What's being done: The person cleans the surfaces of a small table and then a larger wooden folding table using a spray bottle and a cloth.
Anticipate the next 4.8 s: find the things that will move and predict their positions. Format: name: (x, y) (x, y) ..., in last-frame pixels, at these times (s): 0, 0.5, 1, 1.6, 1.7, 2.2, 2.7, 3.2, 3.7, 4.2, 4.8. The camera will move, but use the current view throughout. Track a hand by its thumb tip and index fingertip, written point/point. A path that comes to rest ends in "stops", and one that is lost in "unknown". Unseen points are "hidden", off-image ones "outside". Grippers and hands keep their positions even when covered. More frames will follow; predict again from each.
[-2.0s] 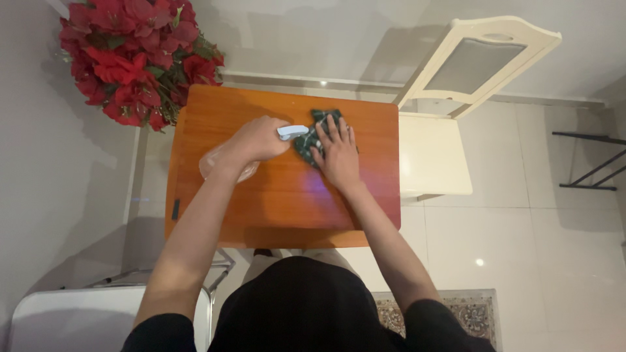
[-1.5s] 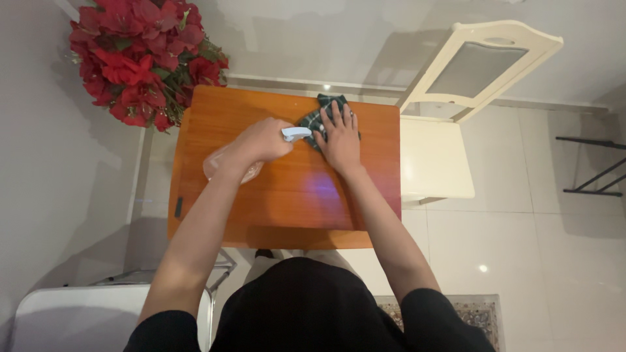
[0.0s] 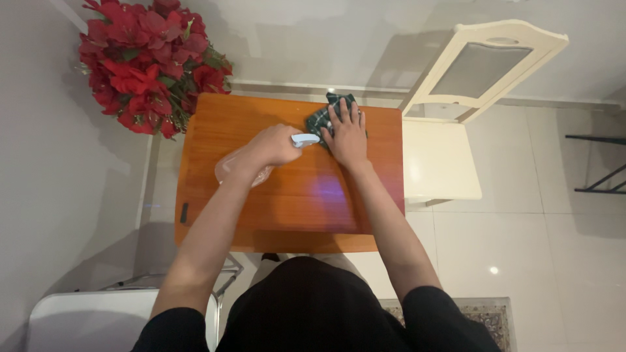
clear spray bottle with pale blue trigger head: (296, 141) (303, 136) (307, 134) (306, 136) (306, 135) (316, 135) (320, 134) (313, 136) (322, 138) stops
dark green checked cloth: (331, 120) (336, 171) (337, 186) (346, 121) (345, 122) (346, 187) (350, 177) (350, 117) (352, 160) (358, 191) (370, 121)
left hand: (301, 146)/(301, 147) (302, 144)/(306, 141) (310, 141)/(311, 140) (304, 143)/(309, 141) (305, 142)/(309, 140) (313, 143)/(318, 141) (319, 141)/(323, 138) (311, 146)/(314, 144) (320, 146)/(323, 144) stops
right hand: (323, 130)/(332, 107) (326, 183)/(335, 157) (329, 200)/(337, 174) (337, 132)/(346, 110) (336, 132)/(346, 109) (338, 200)/(347, 175) (340, 189)/(350, 165) (340, 126)/(350, 104) (344, 172)/(354, 149) (348, 203)/(359, 178) (359, 131)/(371, 109)

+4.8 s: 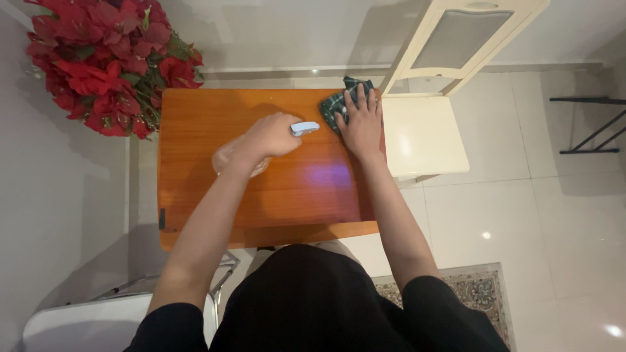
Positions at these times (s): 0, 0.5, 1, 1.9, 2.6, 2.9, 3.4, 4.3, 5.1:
clear spray bottle with pale blue trigger head: (296, 129) (297, 128) (299, 126) (290, 127) (294, 135) (291, 139) (282, 147) (249, 162) (207, 176)
dark green checked cloth: (347, 105) (350, 152) (358, 196) (360, 101) (364, 170) (363, 185) (353, 191) (320, 194) (285, 196)
left hand: (295, 138)/(299, 136) (295, 137)/(300, 134) (297, 134)/(301, 132) (289, 134)/(289, 136) (292, 144)/(296, 141) (291, 147)/(293, 146) (278, 158)/(280, 157) (248, 172)/(250, 170) (210, 184)/(214, 181)
right hand: (337, 115)/(347, 92) (342, 165)/(352, 141) (347, 210)/(358, 185) (353, 112)/(362, 90) (357, 184)/(365, 160) (356, 199)/(365, 175) (345, 204)/(353, 180) (314, 208)/(316, 184) (280, 210)/(278, 186)

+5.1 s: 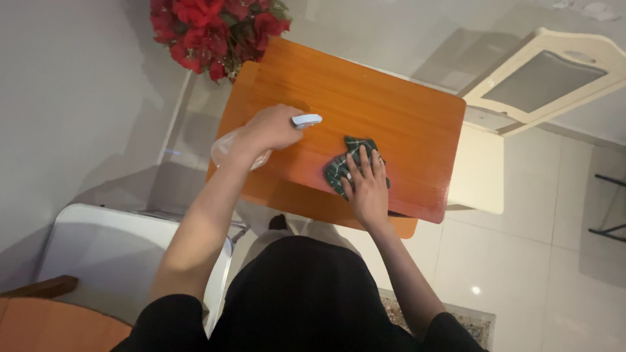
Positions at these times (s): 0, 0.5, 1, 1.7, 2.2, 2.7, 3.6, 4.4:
clear spray bottle with pale blue trigger head: (297, 121) (276, 121) (253, 123) (225, 125) (209, 122) (198, 123) (175, 131) (169, 150)
dark green checked cloth: (352, 166) (334, 159) (313, 150) (279, 137) (253, 121) (244, 114) (218, 108) (204, 117)
left hand: (299, 129)/(300, 129) (275, 130)/(287, 124) (253, 132)/(261, 125) (229, 132)/(233, 126) (216, 128)/(216, 116) (207, 129)/(207, 120) (183, 135)/(176, 113) (176, 152)/(165, 133)
right hand: (343, 178)/(350, 154) (326, 173)/(330, 149) (308, 163)/(308, 142) (278, 148)/(271, 130) (258, 123)/(251, 107) (251, 109)/(245, 92) (223, 94)/(215, 75) (207, 104)/(196, 85)

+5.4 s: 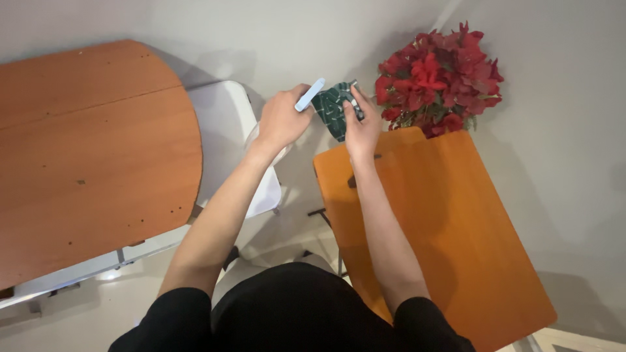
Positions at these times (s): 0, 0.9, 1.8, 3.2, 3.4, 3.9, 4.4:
clear spray bottle with pale blue trigger head: (303, 102) (223, 97) (118, 105) (74, 92) (79, 90) (91, 86) (105, 95)
dark green checked cloth: (335, 109) (262, 101) (174, 107) (151, 102) (154, 101) (161, 108) (162, 108)
left hand: (307, 107)/(314, 91) (226, 104)/(232, 85) (123, 108)/(127, 94) (75, 98)/(81, 85) (79, 94)/(87, 87) (91, 92)/(97, 83) (107, 101)/(109, 101)
right hand: (347, 102)/(353, 87) (271, 95)/(275, 78) (183, 100)/(185, 82) (156, 92)/(161, 79) (160, 94)/(164, 80) (168, 115)/(163, 99) (170, 115)/(167, 100)

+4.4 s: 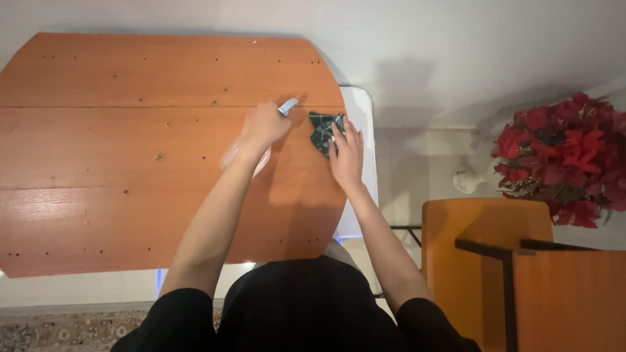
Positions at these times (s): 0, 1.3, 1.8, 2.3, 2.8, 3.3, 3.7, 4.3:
clear spray bottle with pale blue trigger head: (284, 109) (264, 114) (260, 114) (251, 102) (249, 96) (242, 92) (234, 92) (229, 93)
dark green checked cloth: (327, 132) (318, 88) (314, 65) (315, 76) (312, 133) (304, 99) (295, 52) (291, 73)
left hand: (286, 117)/(282, 113) (268, 117)/(271, 107) (262, 118)/(266, 106) (254, 108)/(263, 91) (255, 101)/(259, 87) (255, 92)/(250, 86) (237, 97)/(240, 88) (233, 98)/(234, 94)
right hand: (331, 141)/(334, 125) (317, 104)/(318, 82) (314, 79)/(313, 56) (313, 89)/(314, 69) (310, 150)/(313, 128) (301, 112)/(305, 93) (293, 66)/(297, 46) (291, 88)/(292, 68)

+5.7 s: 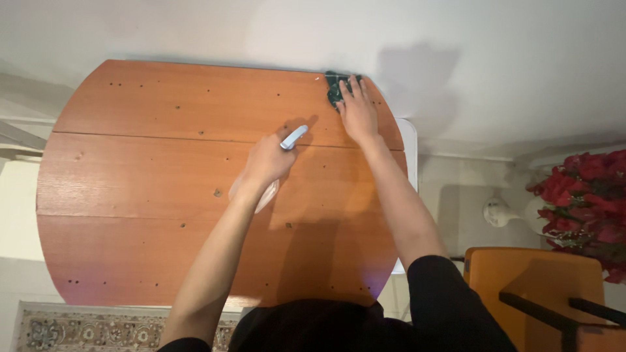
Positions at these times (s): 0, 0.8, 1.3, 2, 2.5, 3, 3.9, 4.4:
clear spray bottle with pale blue trigger head: (288, 143) (283, 138) (279, 141) (271, 139) (271, 139) (269, 136) (262, 136) (261, 135)
dark green checked cloth: (341, 88) (333, 178) (331, 126) (328, 108) (324, 176) (321, 125) (315, 130) (308, 168)
left hand: (296, 149)/(293, 135) (288, 145)/(292, 127) (285, 147)/(290, 123) (277, 147)/(277, 134) (279, 143)/(279, 130) (278, 143)/(277, 127) (269, 139)/(271, 122) (274, 139)/(271, 120)
right hand: (338, 105)/(342, 83) (335, 196)/(335, 172) (329, 141)/(333, 121) (326, 125)/(329, 103) (324, 194)/(326, 170) (320, 140)/(323, 119) (316, 148)/(316, 125) (310, 187)/(310, 163)

